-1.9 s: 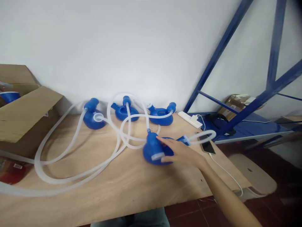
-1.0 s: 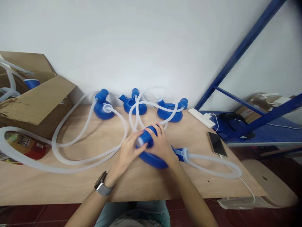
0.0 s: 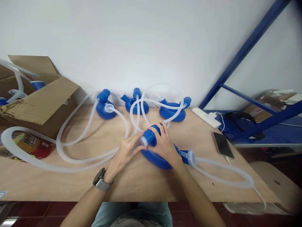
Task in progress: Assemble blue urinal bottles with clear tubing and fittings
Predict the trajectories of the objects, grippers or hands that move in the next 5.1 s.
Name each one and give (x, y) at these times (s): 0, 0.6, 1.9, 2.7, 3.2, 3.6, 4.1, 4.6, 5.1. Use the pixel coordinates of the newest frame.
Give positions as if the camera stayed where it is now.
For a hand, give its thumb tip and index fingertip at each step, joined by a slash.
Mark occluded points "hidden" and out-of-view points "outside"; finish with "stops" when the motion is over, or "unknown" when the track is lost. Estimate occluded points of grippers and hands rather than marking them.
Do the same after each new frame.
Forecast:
blue urinal bottle: (160, 160) (161, 160) (159, 156) (162, 155) (162, 151) (169, 149) (166, 149) stops
blue funnel cup with hook: (150, 136) (149, 138) (152, 134) (155, 134) (150, 135) (140, 146) (130, 154) (130, 157) (137, 166)
clear tube with cap fitting: (249, 183) (249, 183) (249, 187) (250, 173) (245, 163) (245, 164) (243, 162) (244, 163) (245, 165)
translucent round lid: (144, 141) (144, 145) hidden hidden hidden (106, 143) stops
white plastic ring: hidden hidden (144, 137) (111, 139) (103, 133) stops
left hand: (146, 146)/(144, 132) (145, 149)/(141, 138) (125, 138)/(124, 134) (113, 144)/(113, 143) (121, 138)/(120, 134) (138, 148)/(132, 136) (129, 157)/(123, 146) (129, 159)/(121, 151) (135, 177)/(132, 166)
right hand: (146, 144)/(149, 128) (143, 147)/(146, 130) (149, 140)/(151, 126) (154, 139)/(156, 124) (152, 144)/(152, 126) (141, 160)/(145, 136) (150, 143)/(150, 155) (150, 145)/(148, 152) (164, 135)/(158, 144)

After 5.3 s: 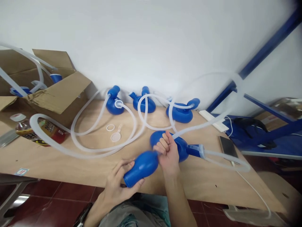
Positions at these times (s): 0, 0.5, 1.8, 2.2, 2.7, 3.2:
blue urinal bottle: (175, 147) (175, 147) (172, 147) (173, 148) (169, 144) (170, 149)
blue funnel cup with hook: (142, 168) (111, 152) (123, 135) stops
clear tube with cap fitting: (247, 167) (238, 160) (238, 153) (230, 149) (234, 150) (217, 185)
white plastic ring: hidden hidden hidden hidden (192, 150) (158, 164)
left hand: (140, 176)/(135, 164) (109, 156)/(104, 150) (177, 151)/(176, 135) (173, 143)/(174, 136) (165, 136)/(170, 132) (160, 133)/(164, 131)
right hand: (166, 128)/(167, 144) (203, 114)/(197, 119) (190, 143)/(188, 145) (224, 142)/(210, 144) (196, 145)/(190, 133) (163, 163)/(159, 153)

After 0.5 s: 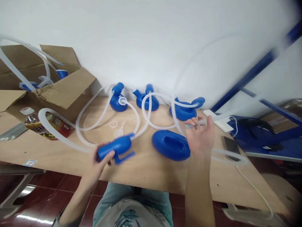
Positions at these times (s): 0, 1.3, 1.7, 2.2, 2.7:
blue funnel cup with hook: (116, 148) (126, 132) stops
clear tube with cap fitting: (244, 161) (244, 154) (236, 150) (240, 151) (220, 185)
white plastic ring: hidden hidden hidden (195, 149) (161, 162)
left hand: (114, 152)/(108, 146) (180, 150)/(179, 135) (176, 142)/(178, 136) (168, 135)/(173, 131) (164, 131)/(168, 130)
right hand: (209, 114)/(202, 119) (194, 142)/(191, 145) (229, 143)/(215, 145) (201, 144)/(194, 133) (166, 161)/(162, 151)

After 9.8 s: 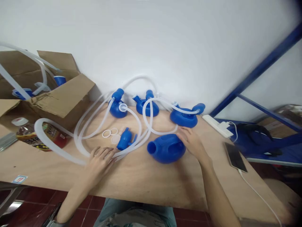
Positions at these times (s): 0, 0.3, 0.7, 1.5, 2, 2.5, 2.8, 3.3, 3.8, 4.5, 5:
blue urinal bottle: (167, 149) (167, 149) (173, 149) (188, 154) (198, 141) (206, 130) stops
blue urinal bottle: (184, 118) (184, 118) (189, 126) (194, 133) (211, 125) (191, 149) (181, 153) (174, 147) (172, 145) (173, 148) (174, 149)
blue funnel cup with hook: (199, 109) (199, 109) (201, 117) (206, 124) (242, 116) (210, 143) (192, 142) (180, 135) (183, 138) stops
clear tube with cap fitting: (144, 113) (144, 113) (144, 113) (144, 118) (159, 101) (139, 154) (129, 163) (128, 183) (136, 177) (150, 173) (155, 175)
left hand: (113, 156)/(117, 150) (144, 166)/(147, 152) (163, 149)/(159, 139) (179, 143)/(177, 131) unknown
right hand: (178, 134)/(176, 127) (192, 114)/(196, 107) (192, 117)/(194, 115) (202, 128)/(205, 118) (227, 119)/(245, 103) (201, 145)/(210, 132) (185, 144)/(193, 131) (172, 141)/(178, 126) (177, 143)/(192, 130) (187, 139)/(189, 133) (186, 140)/(189, 134)

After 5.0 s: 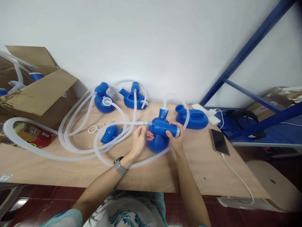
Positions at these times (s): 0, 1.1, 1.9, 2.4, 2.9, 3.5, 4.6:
blue funnel cup with hook: (165, 129) (166, 132) (153, 136) (124, 148) (87, 150) (50, 151) (69, 163)
clear tube with cap fitting: (137, 165) (132, 168) (147, 194) stops
translucent round lid: (178, 132) (180, 135) (168, 136) (140, 139) (100, 132) hidden (95, 143)
white plastic ring: hidden hidden hidden hidden hidden (66, 138) (97, 132)
left hand: (147, 124)/(148, 131) (150, 125)/(144, 127) (155, 146)/(160, 123) (129, 155)/(127, 134) (95, 157)/(86, 141) (63, 152)/(45, 143) (78, 166)/(72, 154)
right hand: (166, 129)/(171, 123) (167, 133)/(176, 126) (159, 136)/(163, 125) (128, 138)/(130, 134) (93, 128)/(92, 136) (84, 123)/(90, 121) (95, 134)/(96, 130)

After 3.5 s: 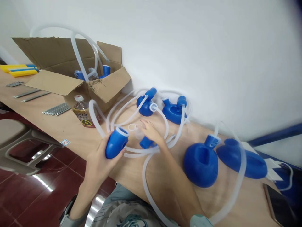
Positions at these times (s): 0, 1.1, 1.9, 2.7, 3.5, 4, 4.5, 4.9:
blue urinal bottle: (201, 164) (201, 164) (208, 176) (220, 191) (221, 193) (223, 196) (223, 186) (221, 183)
blue funnel cup with hook: (117, 143) (125, 160) hidden (191, 158) stops
clear tube with cap fitting: (168, 221) (168, 221) (168, 221) outside outside outside stops
white plastic ring: (122, 131) (141, 134) (143, 136) stops
white plastic ring: hidden hidden hidden hidden hidden hidden (142, 128) (134, 132)
left hand: (123, 147)/(112, 131) (131, 166)/(122, 148) unknown
right hand: (138, 123)/(140, 121) (144, 137)/(143, 133) (211, 154)/(219, 157) (219, 172)/(216, 150) (221, 182)/(212, 155) (220, 188)/(207, 161) (224, 162)/(224, 152) (235, 192)/(249, 180)

